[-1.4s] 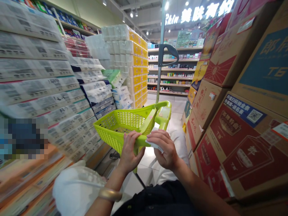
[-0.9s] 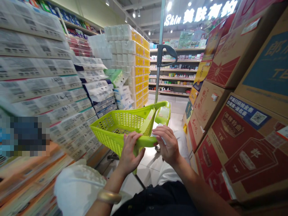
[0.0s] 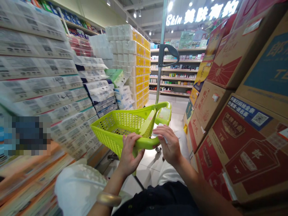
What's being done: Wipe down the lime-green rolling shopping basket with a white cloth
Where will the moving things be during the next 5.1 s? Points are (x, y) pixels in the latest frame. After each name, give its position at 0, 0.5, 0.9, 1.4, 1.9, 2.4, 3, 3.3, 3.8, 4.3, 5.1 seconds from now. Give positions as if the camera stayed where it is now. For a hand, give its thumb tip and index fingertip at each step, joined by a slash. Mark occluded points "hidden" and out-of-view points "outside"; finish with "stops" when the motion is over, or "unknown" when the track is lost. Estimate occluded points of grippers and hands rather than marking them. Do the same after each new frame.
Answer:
lime-green rolling shopping basket: (131, 127) (132, 126) (133, 127) (133, 127) (133, 127) (133, 126) (129, 126) (129, 126) (131, 127) (135, 126) (138, 128)
white cloth: (160, 132) (155, 137) (160, 132) (160, 132) (156, 134) (150, 134) (142, 126) (149, 118) (144, 119) (142, 129) (154, 133)
left hand: (142, 147)/(141, 139) (142, 147)/(141, 140) (141, 148)/(139, 141) (137, 146)/(137, 143) (128, 145)/(131, 145) unknown
right hand: (158, 136)/(152, 135) (157, 140)/(150, 139) (158, 136)/(151, 136) (159, 135)/(152, 136) (155, 137)/(149, 136) (149, 137)/(143, 136) (138, 124)/(135, 127) (143, 117)/(142, 121) (138, 120)/(139, 125) (140, 129)/(137, 129) (150, 135)/(144, 131)

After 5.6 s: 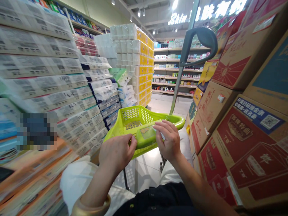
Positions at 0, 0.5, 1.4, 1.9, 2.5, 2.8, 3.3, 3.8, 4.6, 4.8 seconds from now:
white cloth: (159, 129) (155, 131) (147, 134) (142, 136) (155, 127) (147, 133) (151, 132) (157, 128) (153, 128) (142, 132)
right hand: (156, 133)/(150, 129) (150, 131)/(146, 129) (142, 130)/(140, 127) (142, 136)/(136, 129) (152, 129)/(146, 124) (148, 133)/(142, 130) (149, 132)/(143, 129) (153, 129)/(148, 126) (146, 127)/(142, 127) (141, 130)/(136, 130)

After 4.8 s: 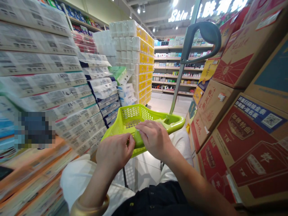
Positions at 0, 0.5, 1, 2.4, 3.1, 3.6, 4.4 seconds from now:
white cloth: (143, 131) (142, 134) (151, 133) (160, 128) (156, 128) (163, 126) (161, 126)
left hand: (131, 137)/(127, 147) (131, 137)/(126, 147) (131, 137)/(126, 147) (131, 137)/(126, 147) (130, 137)/(125, 147) (126, 137)/(121, 147) (120, 135)/(115, 145)
right hand: (141, 129)/(136, 129) (144, 136)/(138, 132) (152, 134)/(145, 130) (158, 129)/(151, 125) (158, 129)/(152, 126) (164, 127)/(158, 124) (164, 127)/(158, 123)

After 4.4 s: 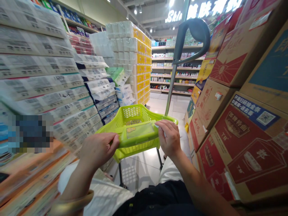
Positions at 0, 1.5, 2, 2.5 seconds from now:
white cloth: (158, 127) hidden (138, 127) (134, 136)
left hand: (118, 137)/(113, 147) (128, 140)/(123, 150) stops

